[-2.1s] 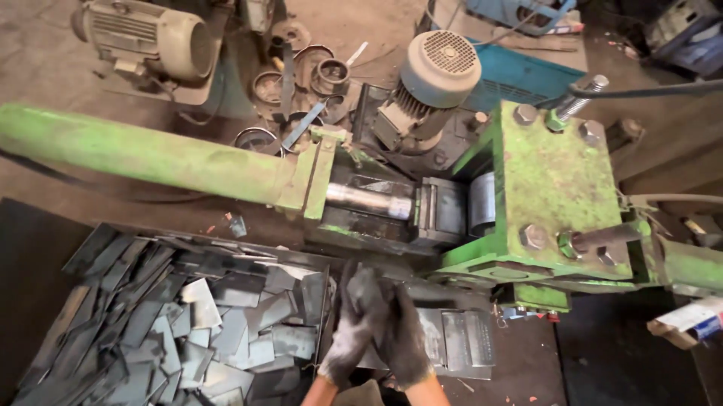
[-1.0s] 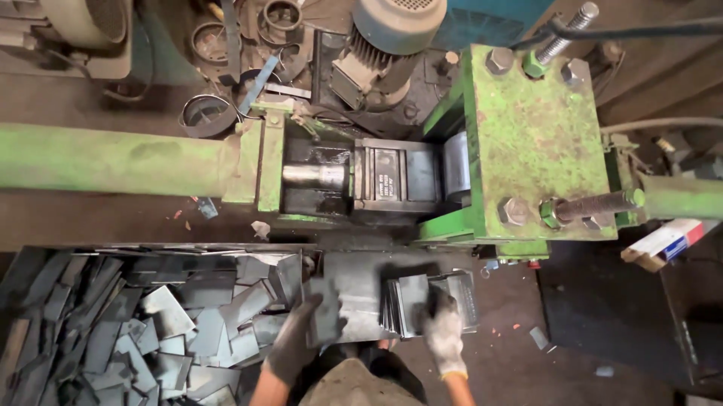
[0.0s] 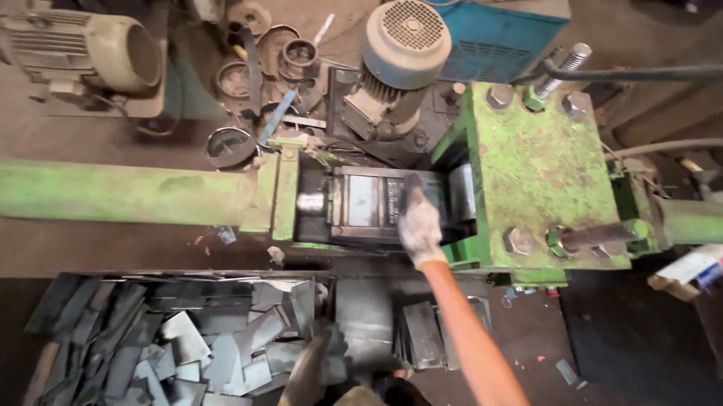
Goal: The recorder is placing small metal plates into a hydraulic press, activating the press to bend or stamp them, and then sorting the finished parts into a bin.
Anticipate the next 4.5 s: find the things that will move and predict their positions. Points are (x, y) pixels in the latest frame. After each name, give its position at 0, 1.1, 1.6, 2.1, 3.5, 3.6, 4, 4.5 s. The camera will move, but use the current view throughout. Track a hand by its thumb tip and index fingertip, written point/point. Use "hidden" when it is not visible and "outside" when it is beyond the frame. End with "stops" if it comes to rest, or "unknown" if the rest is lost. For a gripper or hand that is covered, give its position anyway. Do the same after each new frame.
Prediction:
flat grey metal plate: (429, 196) hidden (418, 327) stops
flat grey metal plate: hidden (424, 198) (453, 262) (477, 315) (471, 323) stops
flat grey metal plate: (333, 355) (397, 205) stops
flat grey metal plate: hidden (350, 324) (342, 334) (353, 303) (450, 227) stops
left hand: (325, 331)/(332, 325) (344, 300)/(347, 288) (334, 316)/(342, 312) (340, 282)/(348, 281) (335, 396)/(339, 384) (342, 405)/(348, 392) (357, 372)/(371, 366) (377, 356)/(382, 340)
right hand: (403, 210)/(408, 185) (399, 212)/(410, 199) (417, 217)/(419, 210) (482, 320)/(492, 305) (497, 288)/(493, 289) (514, 280)/(511, 284) (539, 274)/(531, 268) (399, 374)/(391, 353)

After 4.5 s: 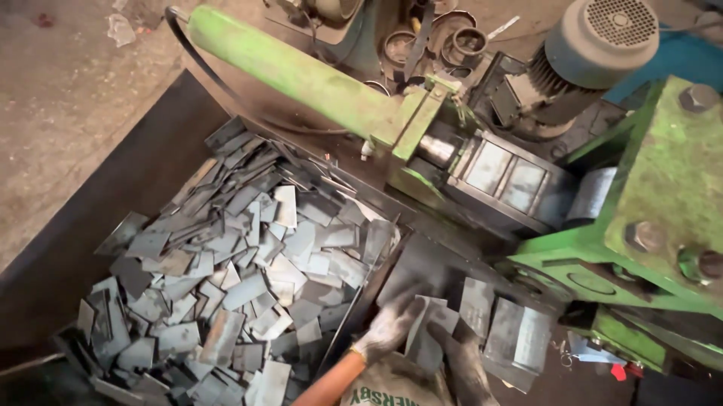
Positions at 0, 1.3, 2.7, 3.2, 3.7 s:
flat grey metal plate: (554, 205) hidden hidden hidden (580, 319)
flat grey metal plate: hidden hidden (456, 350) (436, 349) hidden
left hand: (420, 300)/(429, 293) (335, 285)/(346, 255) (449, 329)/(473, 338) (417, 311)/(442, 316) (377, 342)/(384, 326)
right hand: (433, 325)/(432, 309) (442, 333)/(446, 321) (492, 342)/(501, 333) (645, 266)/(661, 253) (594, 332)/(586, 322)

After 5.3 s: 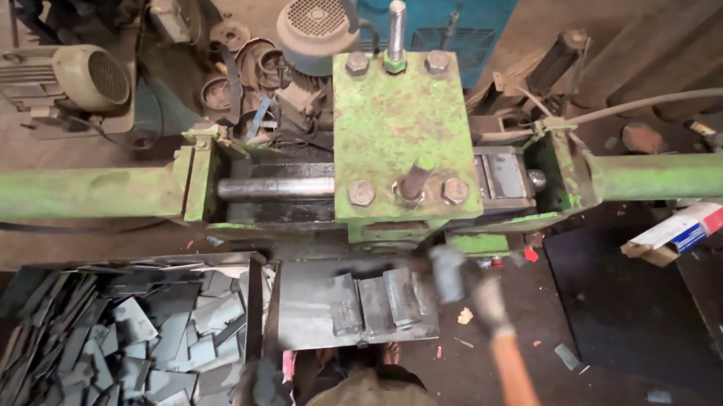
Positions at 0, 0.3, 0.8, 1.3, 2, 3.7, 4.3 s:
flat grey metal plate: (448, 274) (400, 296) (407, 301) (407, 301) hidden hidden hidden
flat grey metal plate: hidden (337, 346) (488, 195) (481, 179) (481, 179) (481, 179) hidden
right hand: (467, 267)/(462, 273) (400, 307)/(400, 292) (496, 198)/(498, 192) (459, 186)/(464, 176) (333, 313)/(345, 293) (471, 273)/(469, 264) (391, 310)/(392, 296)

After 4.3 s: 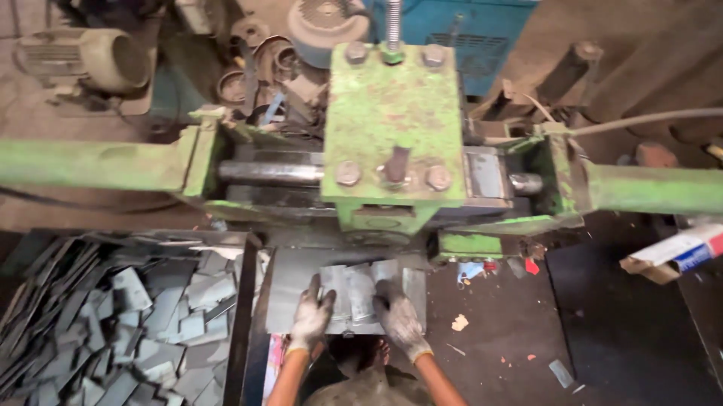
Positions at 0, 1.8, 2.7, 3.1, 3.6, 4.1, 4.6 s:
flat grey metal plate: hidden hidden (317, 165) (335, 167) (317, 228) (343, 285) hidden
flat grey metal plate: hidden hidden (226, 304) (242, 330) (244, 323) (257, 188) (251, 157)
left hand: (333, 294)/(314, 275) (241, 290)/(231, 286) (232, 284)/(252, 279) (239, 299)/(269, 298) (245, 301)/(262, 301) (266, 172)/(277, 163) (245, 228)/(263, 222)
right hand: (377, 300)/(380, 287) (253, 294)/(263, 279) (257, 295)/(271, 278) (328, 172)/(340, 155) (339, 229)/(336, 208) (347, 290)/(354, 275) (310, 184)/(326, 163)

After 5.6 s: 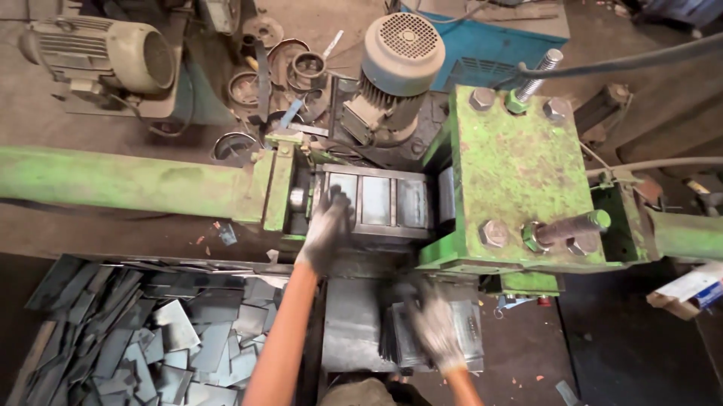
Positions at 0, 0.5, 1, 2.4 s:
flat grey metal plate: (394, 289) (394, 325) stops
flat grey metal plate: (411, 203) (386, 225) (458, 320) (436, 312)
flat grey metal plate: hidden (329, 353) (392, 214) (394, 196)
left hand: (342, 200)/(342, 191) (307, 333)/(324, 327) (394, 191)/(390, 186) (396, 246)/(398, 215)
right hand: (408, 294)/(413, 277) (411, 238)/(403, 222) (457, 317)/(470, 297) (490, 320)/(487, 306)

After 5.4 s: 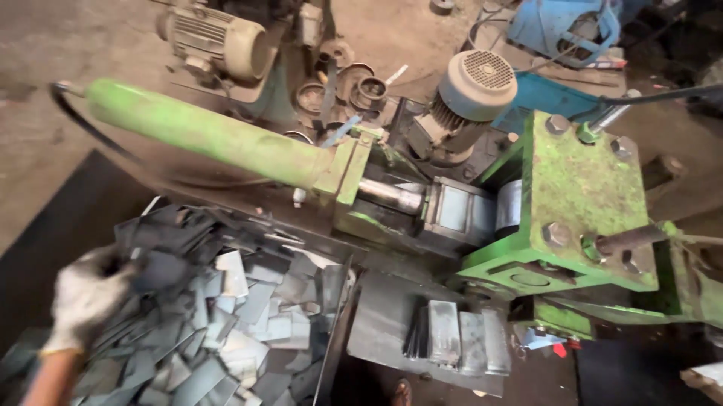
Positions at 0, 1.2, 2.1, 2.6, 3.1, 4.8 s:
flat grey metal plate: hidden hidden hidden hidden (488, 349) (504, 349)
bunch of grey metal plates: hidden (435, 377) (557, 405) outside (405, 400) hidden
left hand: (155, 257)/(141, 247) (419, 367)/(452, 350) (532, 375)/(560, 362) (426, 402)/(449, 400) (404, 391)/(415, 385) unknown

